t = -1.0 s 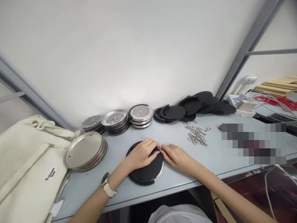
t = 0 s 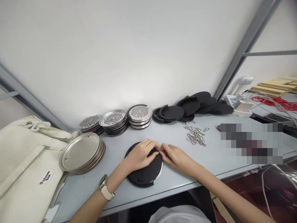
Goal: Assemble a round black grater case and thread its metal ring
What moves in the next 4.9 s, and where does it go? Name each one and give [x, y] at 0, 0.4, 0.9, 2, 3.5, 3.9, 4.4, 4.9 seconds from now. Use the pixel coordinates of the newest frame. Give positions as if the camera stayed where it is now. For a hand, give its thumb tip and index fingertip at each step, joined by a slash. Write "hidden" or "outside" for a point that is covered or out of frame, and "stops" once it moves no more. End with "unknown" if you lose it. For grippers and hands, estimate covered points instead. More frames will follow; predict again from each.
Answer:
left hand: [157, 153]/[159, 151] [157, 154]/[159, 151] [158, 153]/[159, 151] [158, 154]/[160, 153] [155, 147]/[158, 150] [158, 154]/[161, 151] [158, 156]/[161, 144] [158, 156]/[161, 148]
right hand: [161, 153]/[163, 155] [162, 152]/[164, 156] [161, 152]/[163, 155] [161, 154]/[162, 155] [162, 154]/[162, 157] [162, 154]/[164, 159] [161, 154]/[165, 161] [161, 155]/[166, 162]

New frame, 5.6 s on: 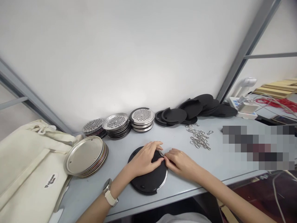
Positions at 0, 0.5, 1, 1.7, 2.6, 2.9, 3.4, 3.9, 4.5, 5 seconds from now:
left hand: [162, 159]/[164, 146] [162, 160]/[164, 146] [162, 159]/[164, 147] [160, 158]/[164, 149] [160, 157]/[163, 148] [160, 156]/[164, 150] [161, 157]/[164, 151] stops
right hand: [164, 158]/[169, 166] [165, 158]/[169, 166] [165, 159]/[170, 166] [167, 156]/[171, 162] [165, 157]/[167, 162] stops

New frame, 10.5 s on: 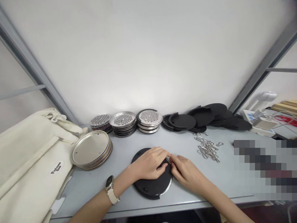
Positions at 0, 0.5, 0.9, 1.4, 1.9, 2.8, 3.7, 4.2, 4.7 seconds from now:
right hand: [172, 165]/[170, 167] [171, 164]/[169, 165] [173, 163]/[173, 167] [170, 162]/[167, 163] [170, 163]/[170, 168] [172, 167]/[171, 169] [170, 164]/[174, 171] [170, 163]/[173, 170] [170, 160]/[170, 165]

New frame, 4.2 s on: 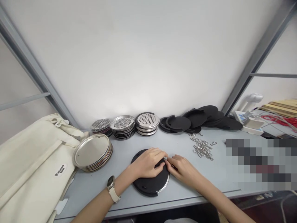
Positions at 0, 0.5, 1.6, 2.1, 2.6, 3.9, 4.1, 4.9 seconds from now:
right hand: [167, 163]/[170, 170] [168, 160]/[168, 165] [168, 160]/[169, 165] [168, 161]/[167, 165] [168, 161]/[168, 165] stops

